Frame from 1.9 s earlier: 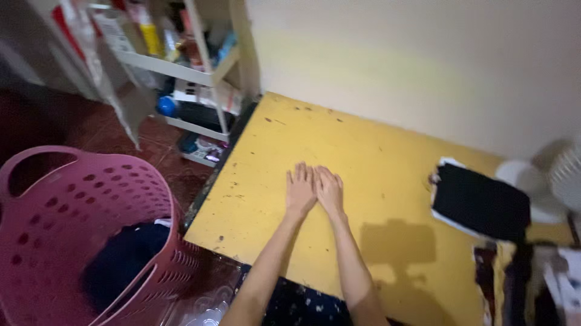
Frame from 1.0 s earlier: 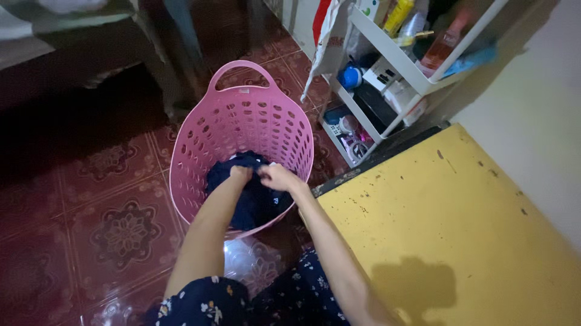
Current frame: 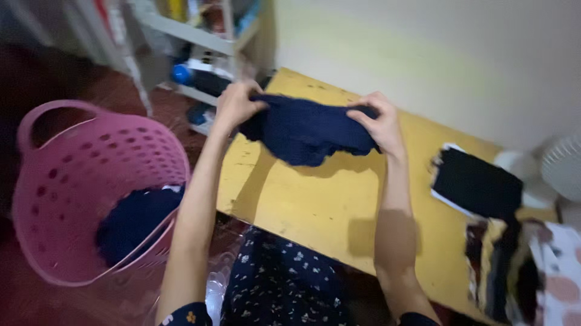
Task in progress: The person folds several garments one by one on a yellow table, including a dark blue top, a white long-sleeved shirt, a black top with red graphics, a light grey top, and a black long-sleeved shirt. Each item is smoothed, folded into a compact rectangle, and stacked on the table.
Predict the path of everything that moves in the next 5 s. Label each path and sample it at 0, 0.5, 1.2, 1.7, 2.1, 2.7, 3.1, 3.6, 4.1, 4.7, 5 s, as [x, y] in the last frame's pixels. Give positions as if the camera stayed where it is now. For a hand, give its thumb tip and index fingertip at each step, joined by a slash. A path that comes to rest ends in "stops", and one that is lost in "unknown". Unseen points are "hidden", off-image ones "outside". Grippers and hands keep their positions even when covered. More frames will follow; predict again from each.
navy blue camisole top: [309, 129] [335, 151] [333, 147] [333, 160] [335, 162] [330, 164] [312, 130] [339, 119] [328, 137] [325, 167] [324, 168]
left hand: [267, 105]/[259, 93] [320, 158]/[320, 149] [335, 162]/[333, 164] [337, 148]/[333, 150] [330, 132]/[328, 137] [344, 142]/[344, 146] [223, 110]/[236, 102] [316, 111]/[305, 70] [255, 111]/[251, 96] [284, 140]/[286, 137] [297, 141]/[304, 131]
right hand: [349, 115]/[353, 105] [403, 162]/[411, 156] [408, 135]/[411, 128] [364, 160]/[363, 151] [372, 155]/[381, 148] [303, 154]/[306, 143] [390, 115]/[391, 107] [362, 109]/[360, 99] [430, 138]/[437, 121] [350, 148]/[352, 147] [332, 150]/[332, 136]

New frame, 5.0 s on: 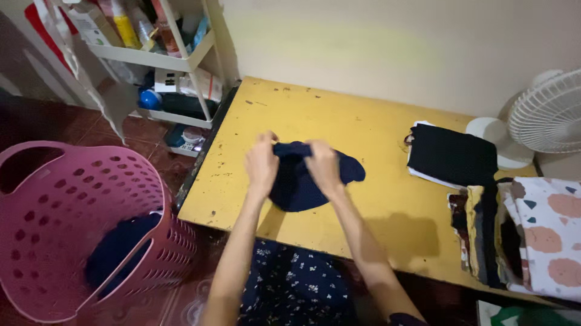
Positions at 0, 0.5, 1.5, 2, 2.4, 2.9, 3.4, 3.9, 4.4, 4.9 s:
navy blue camisole top: [298, 177] [308, 161] [312, 167] [301, 175] [305, 180] [310, 170] [316, 172] [346, 45] [331, 127] [322, 169]
left hand: [270, 152]/[275, 141] [244, 155]/[250, 154] [237, 171]/[231, 157] [245, 179]/[242, 166] [321, 198]/[318, 173] [259, 161]/[259, 146] [219, 159]/[226, 155] [223, 54]/[222, 13] [205, 113]/[208, 95] [198, 127]/[208, 106]
right hand: [306, 156]/[305, 143] [389, 132]/[377, 127] [388, 145]/[386, 145] [374, 185]/[374, 178] [356, 150]/[353, 151] [383, 169]/[383, 151] [430, 160]/[426, 153] [498, 63]/[519, 41] [472, 103]/[469, 98] [452, 102]/[450, 95]

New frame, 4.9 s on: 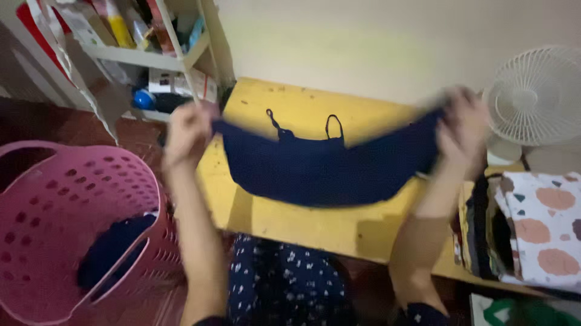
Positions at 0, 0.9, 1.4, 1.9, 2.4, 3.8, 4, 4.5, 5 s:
navy blue camisole top: [322, 169] [294, 186] [317, 145] [318, 154] [366, 165] [327, 168] [332, 161] [332, 114] [310, 167]
left hand: [205, 125]/[215, 106] [220, 159]/[247, 168] [226, 120]/[220, 115] [229, 118]/[219, 94] [291, 167]/[288, 176] [256, 138]/[254, 122] [254, 124]/[252, 112] [232, 116]/[229, 105] [256, 194]/[245, 192]
right hand: [443, 107]/[441, 101] [355, 158]/[350, 154] [419, 115]/[424, 104] [392, 117]/[400, 92] [392, 114]/[389, 99] [422, 125]/[431, 107] [415, 119]/[420, 105] [422, 123]/[425, 106] [371, 197]/[374, 186]

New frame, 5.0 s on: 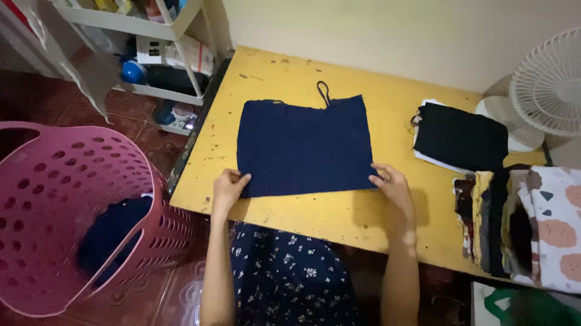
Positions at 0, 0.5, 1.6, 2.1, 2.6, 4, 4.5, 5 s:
navy blue camisole top: [305, 149] [310, 165] [313, 156] [310, 160] [295, 162] [340, 60] [301, 137] [303, 126]
left hand: [248, 178]/[236, 176] [257, 117]/[243, 120] [279, 169]/[272, 160] [252, 203]/[251, 192] [240, 195]/[217, 198] [264, 71]/[264, 59] [259, 151]/[260, 143] [272, 129]/[249, 134]
right hand: [370, 179]/[373, 168] [364, 121]/[377, 127] [379, 168]/[391, 166] [374, 198]/[389, 201] [250, 136]/[253, 110] [386, 71]/[392, 46] [342, 158]/[338, 145] [320, 129]/[325, 113]

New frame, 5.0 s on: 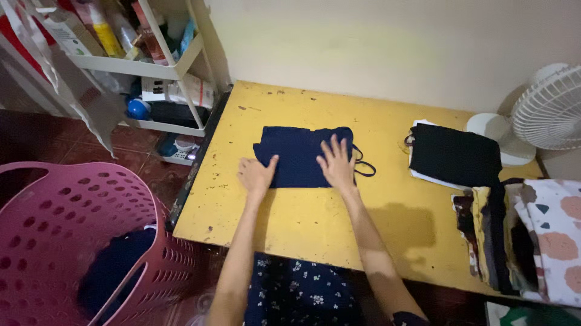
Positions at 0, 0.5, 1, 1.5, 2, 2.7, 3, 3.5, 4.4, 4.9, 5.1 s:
navy blue camisole top: [304, 158] [305, 162] [301, 158] [299, 163] [300, 166] [331, 163] [335, 163] [330, 161] [319, 179] [430, 156] [461, 151]
left hand: [274, 161]/[252, 166] [270, 133]/[262, 136] [254, 126]/[248, 131] [262, 179]/[255, 182] [268, 174]/[251, 178] [318, 157]/[316, 149] [330, 172]/[326, 152] [317, 154]/[309, 151] [297, 167]/[282, 166] [408, 151]/[398, 142] [445, 152]/[427, 131]
right hand: [320, 160]/[325, 144] [320, 162]/[323, 148] [324, 158]/[327, 145] [316, 164]/[316, 153] [323, 166]/[328, 152] [347, 161]/[355, 140] [353, 163]/[360, 145] [357, 163]/[365, 172] [342, 173]/[358, 176] [455, 160]/[474, 162] [493, 156]/[519, 159]

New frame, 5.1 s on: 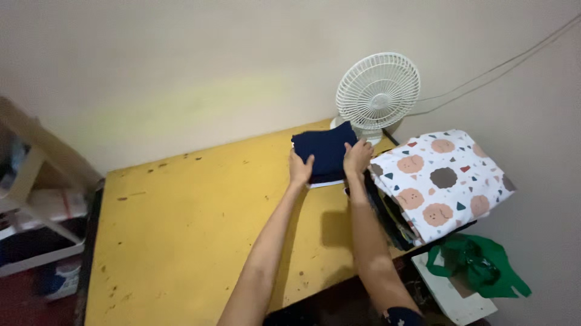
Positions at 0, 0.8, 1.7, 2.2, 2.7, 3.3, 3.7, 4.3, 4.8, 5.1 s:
navy blue camisole top: [324, 150] [320, 164] hidden hidden hidden hidden hidden hidden hidden hidden
left hand: [315, 155]/[296, 144] [229, 217]/[227, 210] outside outside outside outside outside outside outside outside
right hand: [347, 143]/[363, 138] [263, 163]/[272, 150] outside outside outside outside outside outside outside outside

